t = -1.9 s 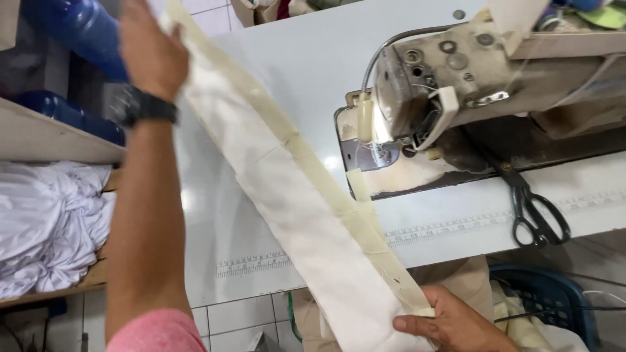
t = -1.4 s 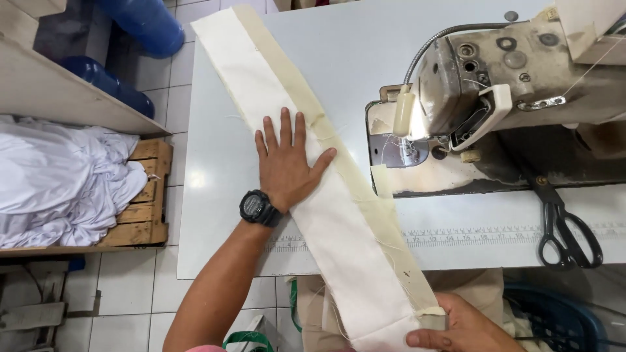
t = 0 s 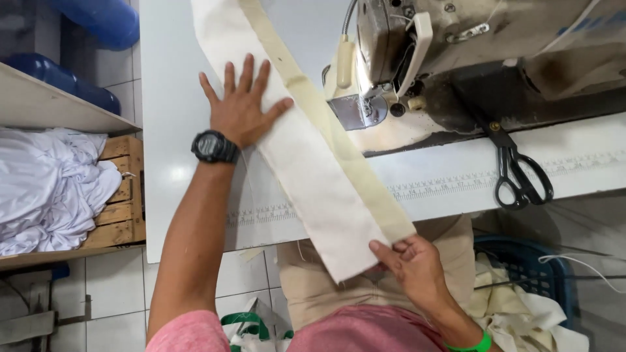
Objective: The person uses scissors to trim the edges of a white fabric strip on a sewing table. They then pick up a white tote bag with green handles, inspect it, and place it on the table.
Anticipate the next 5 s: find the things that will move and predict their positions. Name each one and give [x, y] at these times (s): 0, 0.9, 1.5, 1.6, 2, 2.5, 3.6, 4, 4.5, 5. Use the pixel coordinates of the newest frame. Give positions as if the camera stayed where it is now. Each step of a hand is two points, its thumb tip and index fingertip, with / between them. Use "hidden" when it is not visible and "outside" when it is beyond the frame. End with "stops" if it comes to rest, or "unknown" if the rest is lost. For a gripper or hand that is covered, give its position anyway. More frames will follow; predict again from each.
white fabric strip: [289, 137] [306, 132] [291, 131] [294, 139] [299, 144] [302, 139] [311, 144] [313, 147] [274, 145] [281, 143]
black scissors: [504, 147] [501, 152] [457, 292] [451, 308] [410, 297] [404, 287] [388, 240] [385, 241] [397, 281] [405, 278]
left hand: [290, 100]/[265, 60] [343, 182]/[318, 131] [353, 246]/[337, 208] [337, 241]/[341, 217] [338, 242]/[347, 230] [351, 254]/[354, 239] [364, 277]/[372, 265] [326, 168]/[310, 103] [335, 228]/[293, 165] [348, 236]/[305, 171]
right hand: [372, 247]/[385, 251] [512, 193]/[516, 163] [514, 320]/[482, 309] [494, 344]/[473, 324] [432, 340]/[422, 317] [418, 344]/[415, 315] [392, 295]/[389, 271] [415, 283]/[397, 271] [431, 335]/[414, 302] [425, 343]/[422, 306]

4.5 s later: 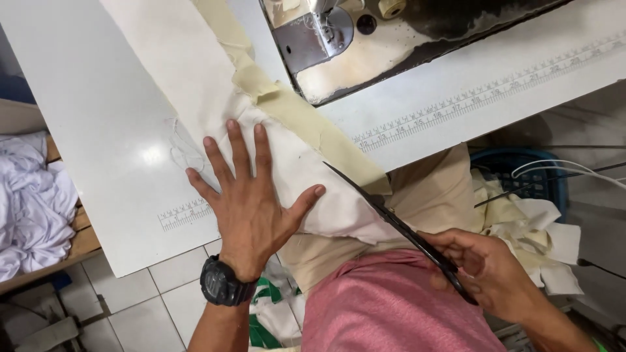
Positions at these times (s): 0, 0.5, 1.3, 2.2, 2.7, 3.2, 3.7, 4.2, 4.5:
white fabric strip: [223, 103] [230, 98] [214, 89] [204, 117] [216, 108] [176, 121] [180, 133] [180, 141] [182, 145]
black scissors: [403, 230] [412, 228] [425, 222] [409, 204] [417, 202] [411, 204] [413, 202] [396, 193] [393, 191]
left hand: [323, 188]/[255, 124] [340, 193]/[271, 128] [312, 175]/[253, 105] [345, 197]/[278, 139] [272, 155]/[197, 81] [286, 180]/[200, 125] [303, 190]/[216, 135] [327, 196]/[241, 144] [334, 196]/[250, 146]
right hand: [444, 271]/[422, 241] [439, 282]/[432, 245] [463, 270]/[447, 241] [447, 251]/[431, 218] [443, 253]/[437, 226] [438, 254]/[427, 220] [432, 246]/[432, 219] [418, 241]/[417, 208] [415, 237]/[418, 214]

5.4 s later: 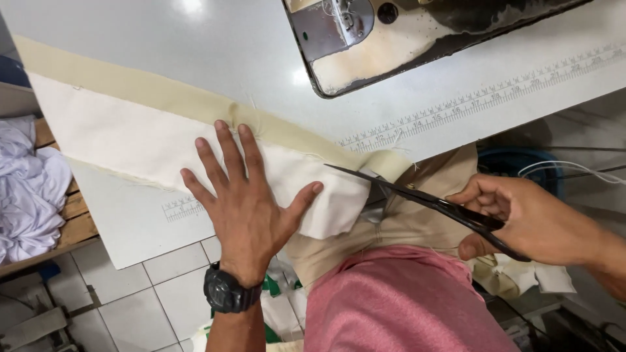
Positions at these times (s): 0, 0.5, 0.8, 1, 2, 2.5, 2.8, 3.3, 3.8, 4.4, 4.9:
white fabric strip: [186, 137] [187, 135] [181, 136] [184, 132] [205, 143] [215, 141] [224, 141] [243, 140] [254, 143] [281, 159] [289, 156]
black scissors: [428, 201] [411, 194] [400, 189] [384, 184] [399, 191] [391, 190] [382, 185] [365, 178] [361, 171] [368, 176] [357, 175]
left hand: [320, 186]/[238, 126] [331, 187]/[229, 135] [341, 190]/[238, 140] [354, 192]/[255, 142] [334, 186]/[242, 143] [362, 194]/[275, 152] [376, 203]/[292, 158] [391, 214]/[318, 166] [293, 159]/[213, 94] [342, 186]/[254, 134] [366, 194]/[285, 144]
right hand: [452, 252]/[448, 214] [431, 244]/[434, 211] [421, 235]/[428, 212] [408, 233]/[415, 201] [420, 240]/[427, 217] [405, 237]/[411, 206] [398, 231]/[400, 206] [378, 226]/[389, 194] [373, 219]/[388, 197] [386, 227]/[391, 200] [366, 219]/[382, 197]

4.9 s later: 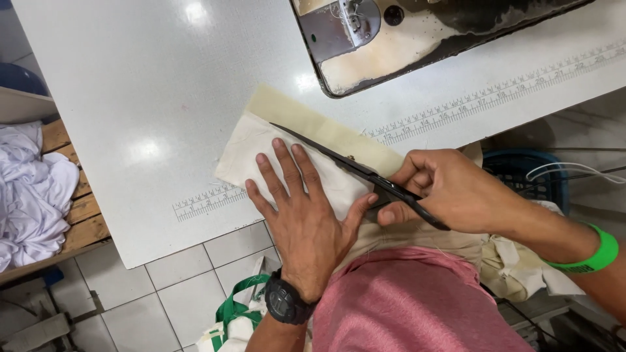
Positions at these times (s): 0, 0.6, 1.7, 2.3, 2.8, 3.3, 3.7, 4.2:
white fabric strip: [298, 156] [306, 155] [239, 133] [259, 123] [255, 153] [237, 111] [273, 120] [277, 119]
black scissors: [366, 174] [346, 155] [459, 116] [501, 35] [503, 34] stops
left hand: [374, 194]/[295, 144] [395, 214]/[325, 159] [252, 114]/[165, 58] [229, 58]/[158, 9] [268, 52]/[211, 7] [272, 8]/outside [256, 67]/[218, 20] [224, 40]/[173, 7]
right hand: [376, 218]/[391, 196] [356, 199]/[376, 180] [472, 173]/[486, 132] [482, 79]/[510, 28] [523, 88]/[498, 75] [457, 226]/[457, 212] [360, 221]/[366, 189] [372, 211]/[364, 198]

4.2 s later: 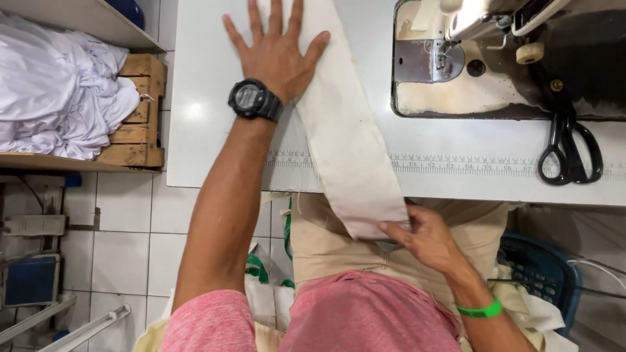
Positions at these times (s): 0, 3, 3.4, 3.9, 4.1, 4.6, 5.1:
white fabric strip: [337, 112] [279, 122] [307, 117] [319, 113] [323, 114] [316, 113] [311, 119]
left hand: [326, 33]/outside outside [352, 127]/[320, 71] [353, 135]/[323, 71] [350, 138]/[321, 74] [346, 141]/[322, 86] [325, 121]/[307, 87]
right hand: [383, 226]/[380, 214] [430, 295]/[444, 285] [440, 263]/[434, 265] [437, 222]/[432, 215] [524, 191]/[519, 184] [578, 162]/[585, 146] [539, 173]/[568, 131]

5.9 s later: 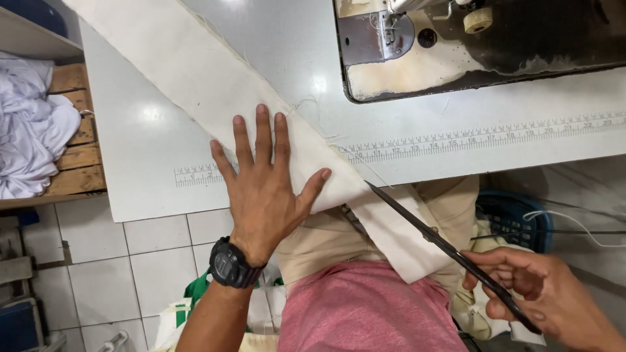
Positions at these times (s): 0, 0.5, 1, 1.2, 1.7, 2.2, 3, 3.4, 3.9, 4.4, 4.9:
white fabric strip: [245, 112] [225, 95] [224, 97] [228, 96] [224, 98] [223, 82] [232, 116] [237, 119] [243, 120] [258, 140] [258, 148]
black scissors: [455, 254] [391, 206] [381, 204] [377, 198] [366, 192] [375, 201] [384, 215] [375, 203] [363, 194] [367, 202] [359, 195]
left hand: [329, 171]/[278, 113] [335, 179]/[282, 122] [344, 190]/[294, 133] [346, 191]/[297, 136] [350, 199]/[303, 145] [316, 163]/[271, 93] [338, 190]/[286, 129] [346, 199]/[294, 139] [333, 197]/[289, 135] [316, 174]/[253, 116] [332, 190]/[269, 130]
right hand: [481, 302]/[463, 259] [407, 264]/[408, 224] [388, 262]/[388, 220] [387, 251]/[381, 218] [366, 252]/[375, 225] [379, 252]/[389, 229] [385, 269]/[393, 246] [370, 258]/[381, 232] [357, 249]/[378, 230] [358, 268]/[380, 235] [352, 258]/[382, 231]

